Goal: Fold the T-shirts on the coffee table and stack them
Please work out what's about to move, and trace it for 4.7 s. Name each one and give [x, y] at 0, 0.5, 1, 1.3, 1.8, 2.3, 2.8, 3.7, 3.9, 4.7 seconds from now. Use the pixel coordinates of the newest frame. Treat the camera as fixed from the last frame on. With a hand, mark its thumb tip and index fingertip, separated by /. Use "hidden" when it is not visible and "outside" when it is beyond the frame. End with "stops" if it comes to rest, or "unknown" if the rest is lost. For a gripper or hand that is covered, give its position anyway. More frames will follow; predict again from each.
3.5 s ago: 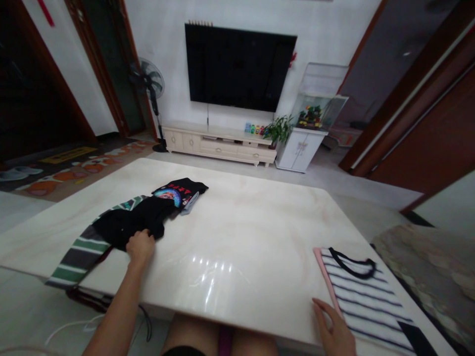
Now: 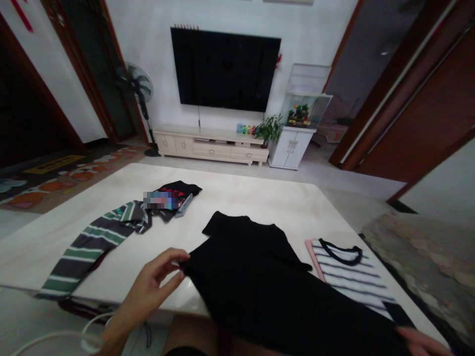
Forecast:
black T-shirt with white lettering: [263, 287] [254, 247] [253, 233] [250, 263] [247, 253] [246, 244] [245, 241] [251, 254] [252, 256] [248, 249]
left hand: [184, 269]/[188, 260] [198, 174]/[201, 171] [197, 243]/[205, 242] [197, 267]/[201, 265] [217, 211]/[217, 204] [227, 210]/[225, 201] [238, 213]/[234, 202] [231, 261]/[232, 241] [225, 263]/[224, 243] [203, 207]/[201, 205]

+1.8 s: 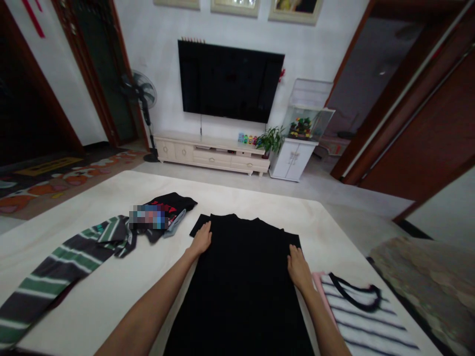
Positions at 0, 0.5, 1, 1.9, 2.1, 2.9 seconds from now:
black T-shirt with white lettering: [243, 287] [243, 274] [242, 271] [249, 291] [249, 294] [244, 284]
left hand: [212, 231]/[212, 222] [223, 231]/[221, 219] [235, 235]/[232, 220] [224, 299]/[226, 272] [217, 301]/[217, 273] [196, 226]/[194, 223]
right hand: [290, 257]/[290, 247] [270, 242]/[277, 234] [251, 241]/[259, 229] [224, 312]/[234, 287] [216, 327]/[226, 296] [191, 346]/[180, 328]

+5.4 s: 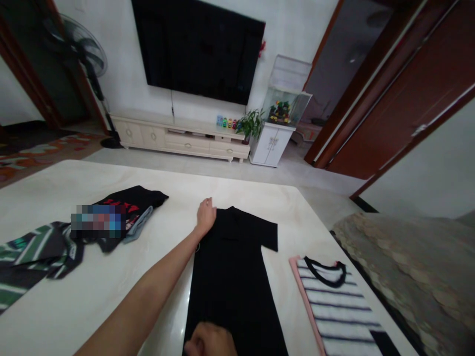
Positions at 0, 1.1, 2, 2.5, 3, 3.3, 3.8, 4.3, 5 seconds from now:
black T-shirt with white lettering: [234, 279] [233, 274] [217, 297] [212, 305] [210, 348] [215, 294] [230, 258] [220, 285] [216, 310]
left hand: [216, 209]/[215, 201] [214, 315]/[221, 285] [201, 333]/[213, 310] outside [195, 322]/[196, 324] [202, 249]/[202, 248] [200, 251]/[208, 246] outside/[252, 320] [186, 260]/[195, 246]
right hand: [204, 325]/[203, 332] [261, 223]/[264, 223] [257, 327]/[255, 326] outside/[215, 346] [242, 324]/[238, 314] [231, 248]/[236, 241] [264, 269]/[261, 260] [253, 253]/[251, 244] outside/[190, 345]

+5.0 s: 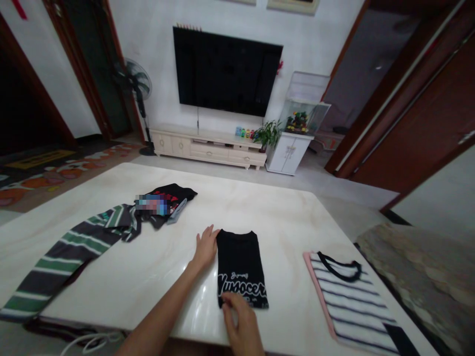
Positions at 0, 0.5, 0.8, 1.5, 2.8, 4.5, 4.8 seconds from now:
black T-shirt with white lettering: [240, 268] [240, 269] [249, 297] [368, 298] [373, 310] stops
black T-shirt with colorful cartoon print: [165, 200] [165, 200] [165, 200] [165, 200] [168, 198] [233, 289] [271, 186]
left hand: [213, 240]/[220, 231] [224, 280]/[224, 260] [234, 304]/[234, 295] [353, 334]/[332, 285] [188, 194]/[189, 194] [224, 245]/[223, 246] [221, 179]/[227, 172]
right hand: [225, 308]/[219, 297] [251, 274]/[255, 260] [259, 287]/[259, 280] [390, 302]/[393, 291] [296, 285]/[295, 276] [276, 258]/[275, 262] [332, 206]/[334, 196]

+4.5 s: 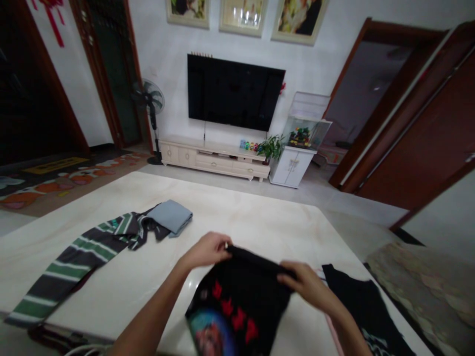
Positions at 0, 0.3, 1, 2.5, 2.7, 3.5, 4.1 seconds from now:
black T-shirt with colorful cartoon print: [237, 307] [276, 203] [245, 277] [264, 200] [257, 214] [243, 280] [244, 266]
left hand: [230, 259]/[229, 260] [232, 195]/[237, 189] [242, 338]/[247, 308] [200, 172]/[203, 172] [183, 199]/[188, 196] [209, 260]/[208, 261] [226, 237]/[223, 226]
right hand: [282, 275]/[280, 279] [334, 225]/[336, 215] [273, 334]/[275, 307] [358, 203]/[361, 193] [366, 249]/[364, 240] unknown

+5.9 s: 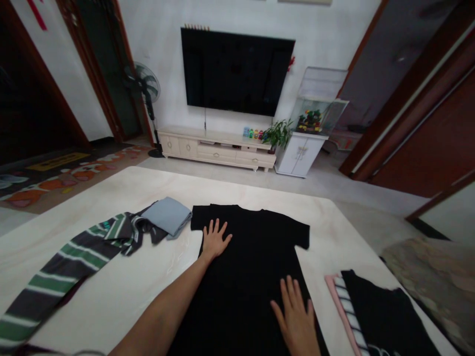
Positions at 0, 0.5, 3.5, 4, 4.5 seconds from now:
black T-shirt with colorful cartoon print: [249, 277] [250, 288] [260, 279] [259, 277] [261, 273]
left hand: [231, 234]/[226, 222] [243, 304]/[244, 277] [239, 209]/[241, 206] [229, 205]/[230, 205] [234, 215]/[238, 211]
right hand: [278, 300]/[285, 280] [266, 311]/[274, 288] unknown

